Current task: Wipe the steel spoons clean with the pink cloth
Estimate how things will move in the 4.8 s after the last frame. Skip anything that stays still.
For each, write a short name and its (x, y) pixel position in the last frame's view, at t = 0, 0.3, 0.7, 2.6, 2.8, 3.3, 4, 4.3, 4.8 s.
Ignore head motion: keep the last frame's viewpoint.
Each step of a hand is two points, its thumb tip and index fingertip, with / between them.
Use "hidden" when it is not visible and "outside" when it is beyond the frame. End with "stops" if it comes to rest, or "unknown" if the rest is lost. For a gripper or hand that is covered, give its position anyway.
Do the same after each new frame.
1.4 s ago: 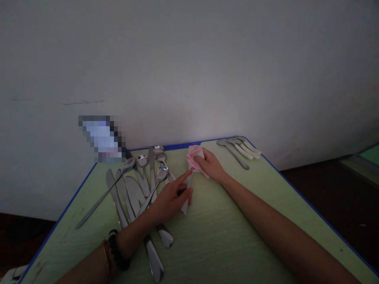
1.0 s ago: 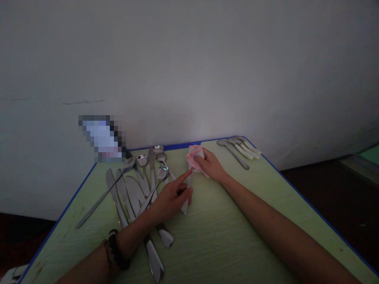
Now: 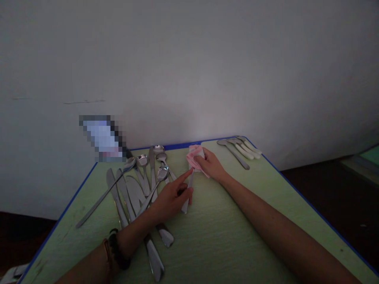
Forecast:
steel spoon: (191, 180) (191, 180) (191, 180) (190, 188) stops
right hand: (196, 157)/(191, 151) (196, 157)/(192, 151) (196, 156)/(191, 152) (194, 162)/(189, 161) (196, 163)/(188, 159) (196, 163)/(191, 162) (196, 163)/(189, 161) (194, 163)/(189, 160) (191, 164)/(188, 160)

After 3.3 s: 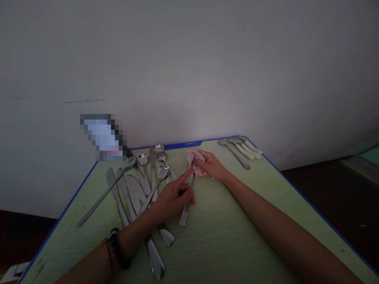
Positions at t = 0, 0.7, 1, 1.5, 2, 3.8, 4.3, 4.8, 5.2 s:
pink cloth: (197, 163) (197, 164) (197, 164) (197, 164) (198, 164) (202, 151) (208, 147) (198, 154) (199, 155)
steel spoon: (191, 187) (191, 187) (191, 188) (191, 190) (191, 190) (192, 174) (192, 172) (189, 176) (191, 179)
left hand: (192, 190)/(192, 168) (193, 190)/(192, 167) (192, 191)/(191, 167) (193, 192)/(189, 166) (194, 191)/(190, 167) (190, 181)/(195, 178) (187, 177)/(191, 177) (188, 179)/(193, 178) (191, 184)/(195, 178)
right hand: (197, 162)/(191, 161) (197, 163)/(190, 160) (195, 163)/(189, 160) (192, 163)/(189, 160) (194, 163)/(190, 161) (205, 142)/(197, 151) (216, 135)/(204, 137) (196, 153)/(194, 154) (196, 153)/(194, 154)

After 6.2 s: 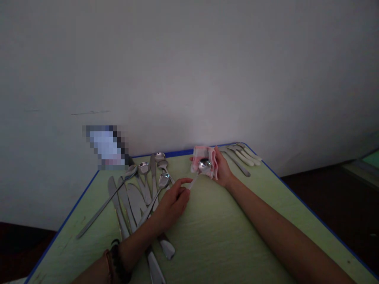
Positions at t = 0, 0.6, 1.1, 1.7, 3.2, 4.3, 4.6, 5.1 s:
right hand: (214, 144)/(194, 151) (207, 148)/(192, 154) stops

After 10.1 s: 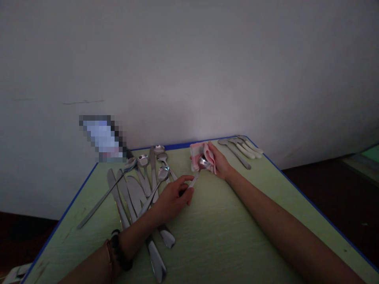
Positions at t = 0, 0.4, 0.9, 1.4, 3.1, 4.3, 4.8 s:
left hand: (193, 188)/(196, 180) (192, 188)/(197, 180) (193, 188)/(197, 180) (192, 188)/(197, 180) (193, 188)/(196, 180) (191, 181)/(187, 182) (192, 181)/(194, 183)

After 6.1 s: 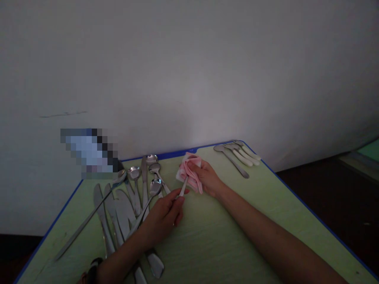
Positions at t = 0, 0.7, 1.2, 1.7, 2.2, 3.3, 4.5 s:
steel spoon: (182, 191) (189, 191) (181, 186) (186, 191) (184, 192) (187, 190) (189, 185)
left hand: (184, 197)/(189, 192) (188, 207)/(194, 206) (180, 197)/(176, 214) (187, 208)/(180, 224) (184, 208)/(176, 224) (188, 205)/(184, 224) (189, 210)/(185, 220)
right hand: (189, 162)/(187, 160) (194, 154)/(194, 156) (196, 153)/(195, 154) (191, 158)/(191, 156) (197, 152)/(195, 155) (190, 156)/(189, 159) (189, 156)/(189, 160)

